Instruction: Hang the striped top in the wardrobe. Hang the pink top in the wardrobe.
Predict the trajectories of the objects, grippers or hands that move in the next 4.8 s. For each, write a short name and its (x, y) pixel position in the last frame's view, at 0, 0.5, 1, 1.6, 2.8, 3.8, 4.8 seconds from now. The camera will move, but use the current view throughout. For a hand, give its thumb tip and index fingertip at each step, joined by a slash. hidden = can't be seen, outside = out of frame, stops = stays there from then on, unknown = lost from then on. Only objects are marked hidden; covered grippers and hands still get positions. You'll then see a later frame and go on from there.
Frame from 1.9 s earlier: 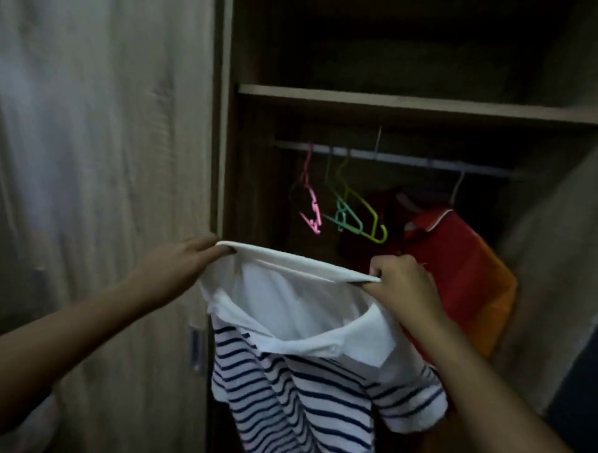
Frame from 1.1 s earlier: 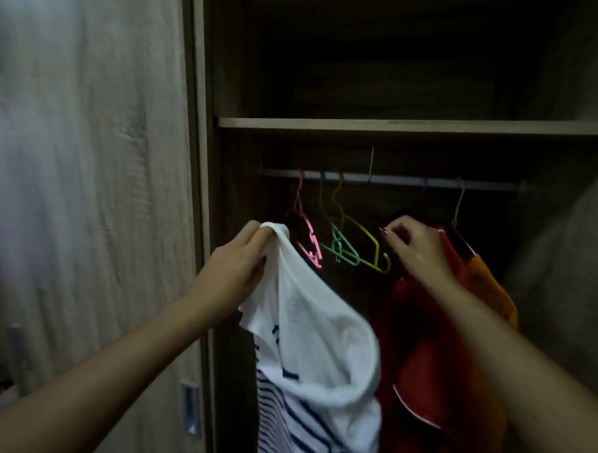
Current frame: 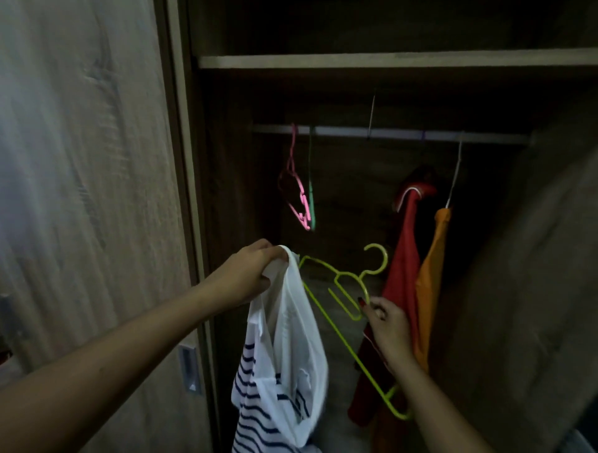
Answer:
white and navy striped polo top: (278, 364) (297, 435) outside (278, 450) (242, 285) (314, 283) (314, 283)
lime green hanger: (350, 313) (392, 276) (324, 295) (297, 341) (318, 145) (341, 175) (341, 175)
left hand: (270, 277)/(290, 254) (293, 309)/(309, 285) (270, 296)/(288, 271) (239, 311)/(268, 296) (269, 263)/(277, 240) (197, 299)/(209, 279) outside
right hand: (362, 306)/(363, 305) (400, 337)/(392, 330) (335, 371)/(330, 382) (329, 349)/(329, 363) (317, 167)/(310, 161) (257, 253)/(248, 242) outside

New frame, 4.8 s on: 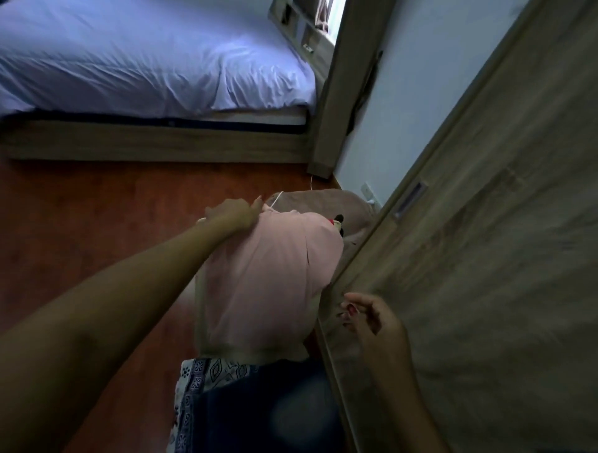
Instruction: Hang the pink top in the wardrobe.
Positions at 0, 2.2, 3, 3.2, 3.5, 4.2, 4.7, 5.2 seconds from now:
left hand: (260, 196)/(242, 214) outside outside unknown

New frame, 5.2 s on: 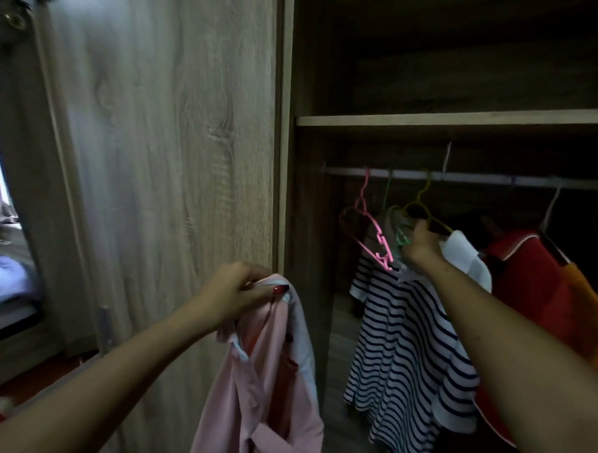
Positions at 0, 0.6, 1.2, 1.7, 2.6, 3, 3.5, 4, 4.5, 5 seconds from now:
mint green hanger: (400, 234) (417, 268) (466, 293) (350, 333) (376, 347) (407, 345) (434, 316) (412, 230) (393, 186) (392, 199)
pink polo top: (266, 378) (292, 388) (319, 415) (317, 408) outside outside (463, 423) (442, 336) (390, 308) (387, 326)
pink hanger: (370, 229) (370, 229) (370, 229) (370, 229) (370, 229) (370, 229) (374, 223) (371, 226) (358, 216) (357, 218)
left hand: (284, 284)/(279, 297) (291, 279)/(289, 286) (338, 291)/(334, 297) (290, 275)/(296, 282) (304, 334)/(294, 344) (315, 310)/(326, 316) (384, 247)/(390, 237) (371, 242)/(371, 228) (366, 234)/(366, 225) (354, 249)/(356, 235)
right hand: (407, 243)/(417, 226) (418, 312)/(423, 312) (488, 322)/(476, 318) (395, 365)/(385, 367) (384, 330)/(383, 338) (423, 337)/(419, 346) (442, 305)/(439, 297) (426, 232)/(412, 215) (394, 208)/(386, 203) (392, 222)/(389, 213)

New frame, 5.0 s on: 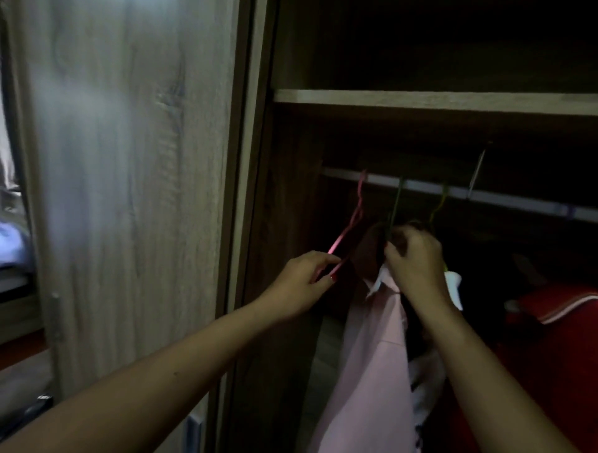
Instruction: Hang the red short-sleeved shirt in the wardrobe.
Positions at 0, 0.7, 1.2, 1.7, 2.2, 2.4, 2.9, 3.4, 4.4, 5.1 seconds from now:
pink polo top: (369, 378) hidden hidden hidden (269, 347) stops
pink hanger: (346, 234) hidden hidden hidden hidden hidden (222, 265) (222, 265) (222, 265) (334, 232)
left hand: (335, 275)/(341, 255) outside outside outside outside outside/(10, 419) outside (163, 435)/(179, 436) (144, 368)/(169, 337) (140, 319)/(188, 313)
right hand: (392, 245)/(390, 233) outside outside outside outside (78, 406)/(96, 407) (150, 446)/(205, 402) (290, 388)/(278, 370) (297, 377)/(312, 332) (345, 258)/(357, 246)

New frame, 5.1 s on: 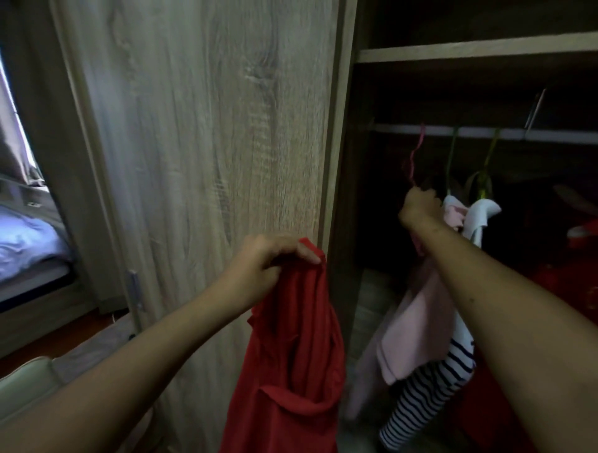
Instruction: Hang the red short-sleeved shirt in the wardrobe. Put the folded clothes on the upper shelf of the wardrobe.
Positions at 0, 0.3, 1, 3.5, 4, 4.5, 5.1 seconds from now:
pink hanger: (414, 182) (419, 172) (549, 249) (462, 239) (422, 134) (393, 163) hidden
red short-sleeved shirt with yellow trim: (290, 360) (305, 353) (360, 393) (533, 343) (410, 285) (355, 285) (355, 285)
left hand: (278, 267)/(318, 258) (305, 270)/(324, 258) (346, 272)/(369, 257) (377, 284)/(379, 255) (347, 260)/(355, 232) (281, 263)/(290, 239) outside
right hand: (407, 207)/(415, 196) (425, 206)/(420, 192) (524, 254)/(517, 250) unknown

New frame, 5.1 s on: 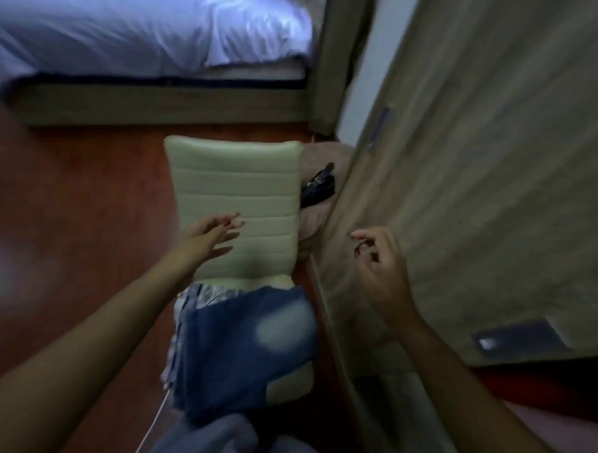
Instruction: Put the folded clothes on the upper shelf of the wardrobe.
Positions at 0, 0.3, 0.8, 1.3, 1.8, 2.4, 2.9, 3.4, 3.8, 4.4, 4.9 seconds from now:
blue jeans: (248, 347) (248, 347) (251, 339) (251, 332) (266, 324) (240, 330) stops
left hand: (228, 224)/(237, 216) (176, 309)/(182, 309) (213, 336)/(197, 345) (207, 323)/(197, 324) (194, 323)/(181, 322) (203, 329)/(197, 333) (204, 322)/(185, 316) (212, 321)/(200, 310) (214, 330)/(209, 307) (217, 329)/(214, 321) (212, 336)/(209, 328)
right hand: (364, 252)/(355, 236) (288, 306)/(284, 298) (301, 325)/(317, 327) (314, 337)/(318, 328) (311, 313)/(332, 305) (268, 354)/(245, 340) (274, 324)/(286, 316) (270, 331)/(272, 316) (274, 334)/(272, 328) (279, 313)/(276, 314) (297, 326)/(311, 330)

